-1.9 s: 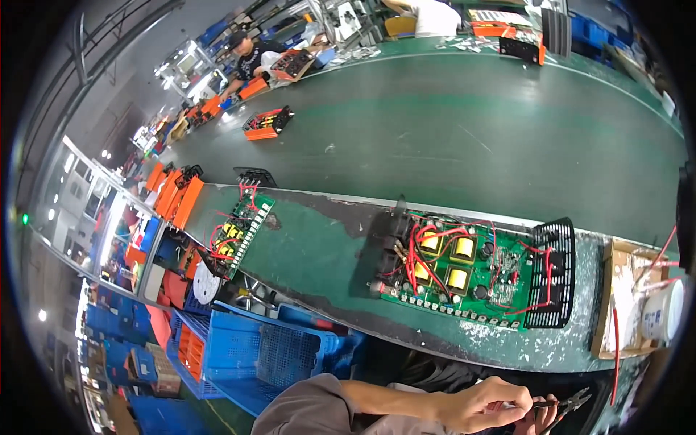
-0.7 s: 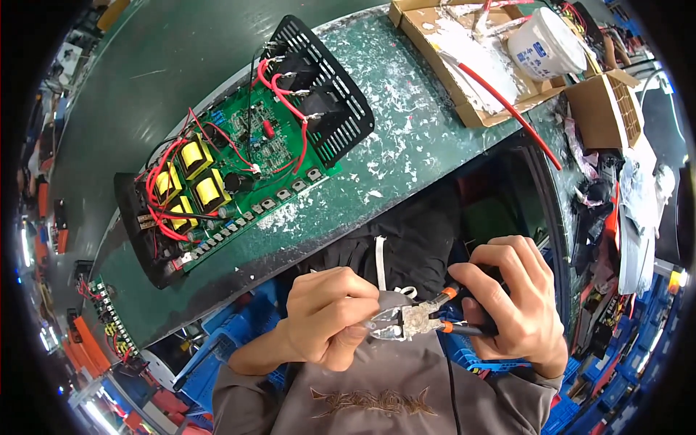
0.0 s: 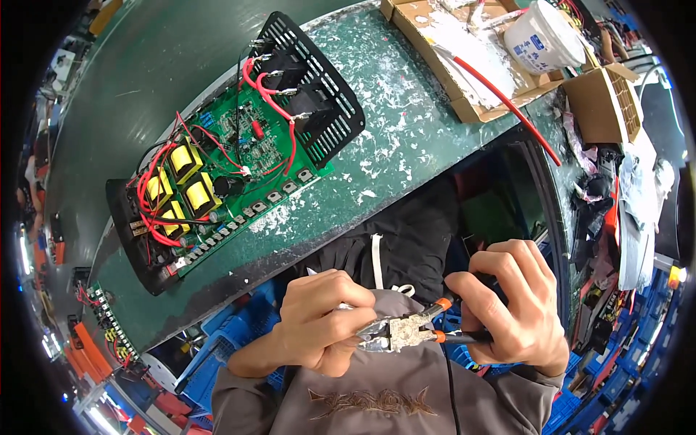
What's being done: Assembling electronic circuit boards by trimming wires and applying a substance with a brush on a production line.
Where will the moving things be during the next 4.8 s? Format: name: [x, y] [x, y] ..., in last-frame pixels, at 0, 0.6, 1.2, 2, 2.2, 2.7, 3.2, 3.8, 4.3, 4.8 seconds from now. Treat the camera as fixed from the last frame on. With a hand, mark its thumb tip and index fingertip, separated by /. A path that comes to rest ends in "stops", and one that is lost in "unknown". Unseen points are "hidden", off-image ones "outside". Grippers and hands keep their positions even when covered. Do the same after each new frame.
pliers with black and orange handles: [422, 330] [424, 335] [426, 344] [428, 334] [427, 336] [429, 335] [430, 317] [563, 257] [549, 148] [546, 142]
left hand: [379, 369]/[367, 311] [365, 335]/[365, 317] [376, 345]/[374, 321] [369, 341]/[372, 321] [374, 342]/[380, 322] [380, 340]/[386, 322] [361, 322]/[359, 307] [405, 295]/[396, 303] [422, 291]/[414, 306] [418, 280]/[416, 279]
right hand: [470, 327]/[458, 276] [475, 333]/[464, 287] [474, 330]/[467, 287] [476, 330]/[468, 279] [476, 331]/[468, 281] [477, 333]/[468, 283] [482, 314]/[477, 272] [554, 262]/[564, 259] [550, 164]/[566, 163] [550, 226]/[554, 221]

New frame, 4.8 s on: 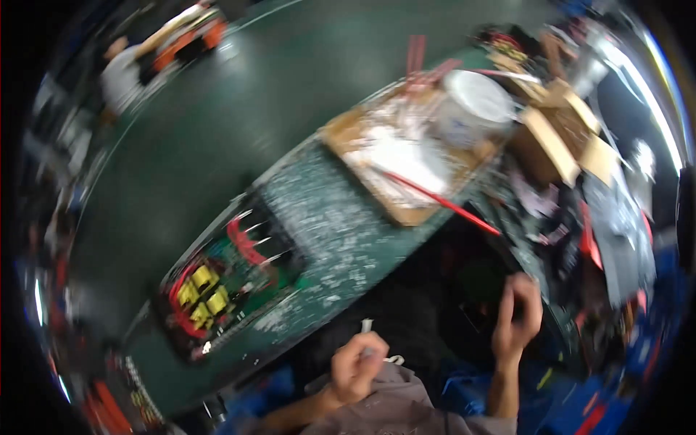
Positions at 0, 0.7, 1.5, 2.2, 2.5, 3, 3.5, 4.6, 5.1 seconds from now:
green circuit board with black end panels: [231, 277] [231, 277] [231, 277] [231, 277] [231, 277] [231, 277] [251, 279] hidden [235, 283]
white glue tube with nozzle: hidden [342, 366] [333, 352] [282, 315] [312, 270] [373, 267] [382, 276] [518, 250] [559, 277]
left hand: [373, 355]/[377, 354] [343, 342]/[341, 349] [349, 346]/[334, 331] [262, 352]/[234, 329] [309, 339]/[300, 323] [203, 353]/[205, 352] [168, 322]/[158, 307] unknown
right hand: [495, 289]/[499, 283] [499, 226]/[508, 224] [395, 361]/[399, 338] [287, 334]/[285, 313] [304, 291]/[313, 261] [370, 275]/[374, 262] [376, 291]/[383, 272] [514, 267]/[520, 253] [556, 291]/[564, 284]

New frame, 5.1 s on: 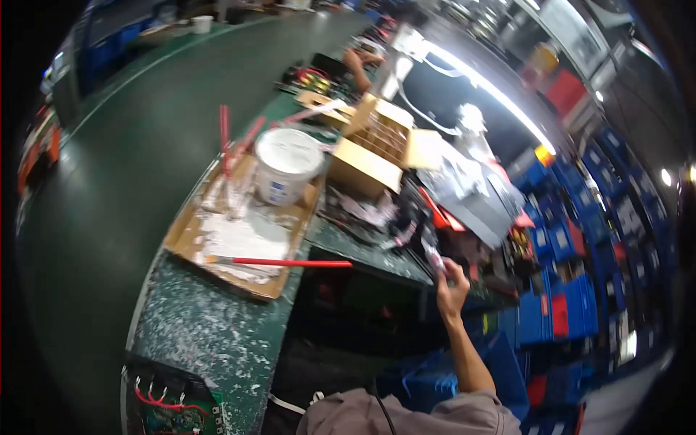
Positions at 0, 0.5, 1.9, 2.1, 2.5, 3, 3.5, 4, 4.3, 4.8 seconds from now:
green circuit board with black end panels: [174, 411] [140, 394] [173, 426] [176, 432] [177, 430] [184, 415] [175, 393] [181, 380] [176, 385] [175, 386]
white glue tube with nozzle: [435, 259] [469, 275] hidden hidden hidden hidden hidden hidden hidden hidden
long red-handled brush: [278, 262] [278, 262] [280, 249] [264, 245] [289, 235] [293, 214] [303, 194] [343, 197] outside outside
right hand: [439, 270]/[443, 260] [471, 284]/[476, 277] [302, 260]/[295, 245] [247, 258]/[242, 249] [269, 254]/[266, 247] [274, 232]/[272, 229] [305, 183]/[298, 196] [361, 206]/[348, 198] outside outside

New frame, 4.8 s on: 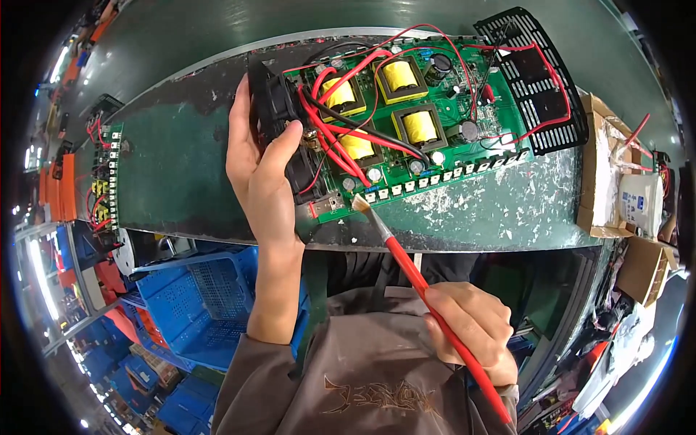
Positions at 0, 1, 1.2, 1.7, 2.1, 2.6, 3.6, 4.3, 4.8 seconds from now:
long red-handled brush: [430, 299] [458, 284] [467, 281] [493, 282] [490, 277] [503, 265] [520, 262] [541, 258] [555, 250]
left hand: [293, 120]/[258, 76] [282, 126]/[254, 80] [280, 126]/[255, 79] [272, 124]/[247, 81] [276, 125]/[251, 82] [277, 128]/[260, 84] [263, 133]/[261, 91] [265, 134]/[269, 94] [265, 147]/[277, 108]
right hand: [426, 312]/[432, 291] [455, 299]/[464, 282] [465, 298]/[476, 281] [488, 304]/[501, 287] [482, 293]/[496, 276] [500, 283]/[510, 263] [518, 277]/[526, 261] [538, 278]/[544, 260] [554, 272]/[560, 251]

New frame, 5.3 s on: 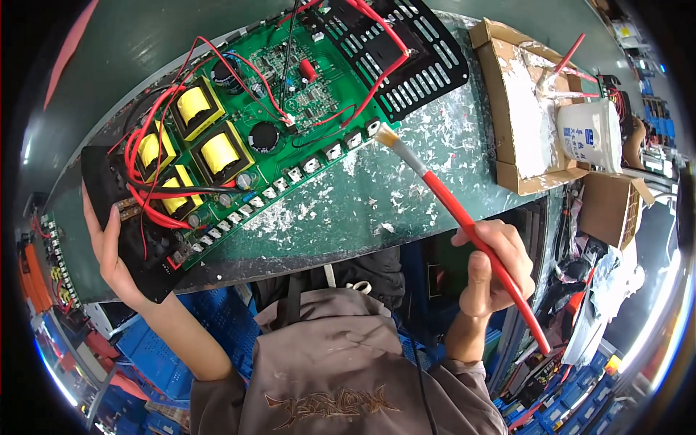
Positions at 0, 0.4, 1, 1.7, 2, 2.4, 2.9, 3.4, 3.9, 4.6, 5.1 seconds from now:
green circuit board with black end panels: [250, 128] [246, 126] [226, 135] [231, 133] [236, 131] [240, 131] [245, 130] stops
long red-handled brush: [468, 226] [473, 236] [300, 314] [328, 301] [346, 288] [342, 296] [386, 269] [366, 282] [409, 254] [450, 229] [428, 252]
left hand: [111, 220]/[104, 183] [110, 212]/[94, 176] [127, 201]/[102, 166] [117, 208]/[98, 169] [116, 205]/[96, 169] [116, 204]/[100, 167] [114, 208]/[95, 173] [113, 212]/[95, 176] [114, 212]/[105, 174] [111, 206]/[103, 169] [113, 207]/[98, 169]
right hand: [468, 250]/[475, 221] [474, 270]/[479, 239] [302, 332]/[301, 310] [329, 309]/[323, 298] [349, 299]/[345, 285] [342, 307]/[337, 292] [382, 278]/[384, 262] [378, 296]/[369, 287] [403, 265]/[409, 246] [444, 233]/[451, 217] [414, 262]/[425, 246]

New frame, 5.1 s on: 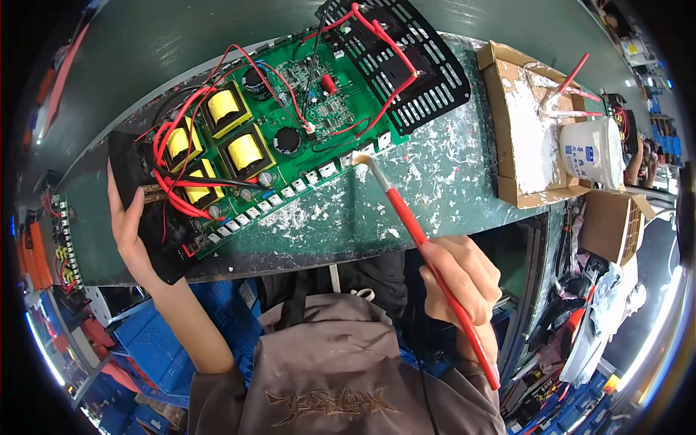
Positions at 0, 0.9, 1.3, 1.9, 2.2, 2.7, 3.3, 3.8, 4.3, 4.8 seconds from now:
green circuit board with black end panels: [270, 134] [272, 114] [274, 111] [271, 99] [260, 124] [263, 148] [256, 167] [249, 187] [241, 191] [257, 196]
long red-handled brush: [431, 256] [497, 209] [539, 254] [598, 210] [586, 222] [594, 259] [581, 244] [582, 231] [586, 208] [608, 217]
left hand: [135, 191]/[122, 154] [141, 162]/[125, 127] [138, 140]/[152, 124] [121, 147]/[125, 135] [131, 220]/[129, 210] [173, 234]/[147, 253] [179, 249]/[146, 257] [170, 253]/[147, 274] [145, 267]/[136, 252] [172, 254]/[143, 292]
right hand: [417, 265]/[427, 249] [522, 228]/[511, 221] [557, 267]/[544, 250] [582, 200]/[579, 193] [609, 234]/[601, 227] [605, 265]/[594, 254] [607, 256]/[592, 245] [568, 213]/[569, 206] [568, 198]/[566, 193] [600, 202]/[589, 195]

